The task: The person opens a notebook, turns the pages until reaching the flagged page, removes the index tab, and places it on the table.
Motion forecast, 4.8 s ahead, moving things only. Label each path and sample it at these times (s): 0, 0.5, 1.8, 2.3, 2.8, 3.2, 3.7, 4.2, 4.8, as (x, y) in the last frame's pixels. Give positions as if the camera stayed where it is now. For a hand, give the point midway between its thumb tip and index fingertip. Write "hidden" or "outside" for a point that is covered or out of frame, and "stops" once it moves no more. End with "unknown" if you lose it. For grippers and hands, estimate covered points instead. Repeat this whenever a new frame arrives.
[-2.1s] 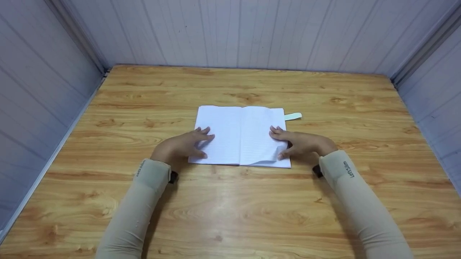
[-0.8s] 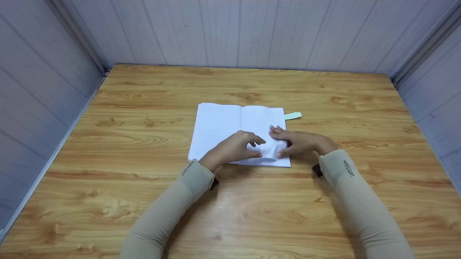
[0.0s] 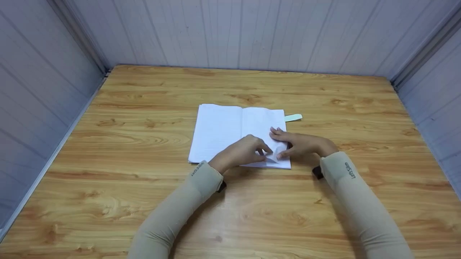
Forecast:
left hand: (267, 155) (265, 151) (245, 122) (232, 119) (225, 126) (218, 135) (213, 146) unknown
right hand: (271, 144) (272, 143) (278, 126) (277, 131) (275, 135) (273, 140) (273, 144) stops

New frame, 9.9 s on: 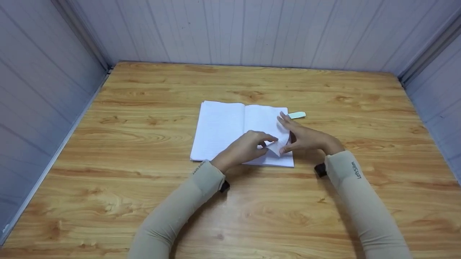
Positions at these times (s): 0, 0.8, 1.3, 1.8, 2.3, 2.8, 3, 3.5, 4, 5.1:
left hand: (270, 144) (258, 126) (242, 114) (229, 113) (222, 116) (216, 131) (214, 135) (209, 142) stops
right hand: (276, 132) (285, 120) unknown

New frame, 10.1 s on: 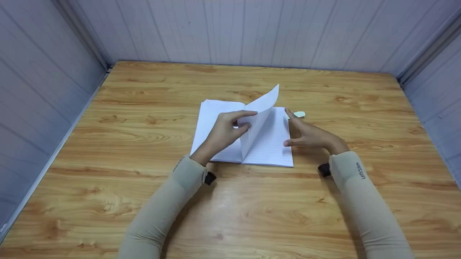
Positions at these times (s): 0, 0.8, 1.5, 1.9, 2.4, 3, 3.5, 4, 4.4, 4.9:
left hand: (251, 118) (237, 119) (225, 142) (218, 144) stops

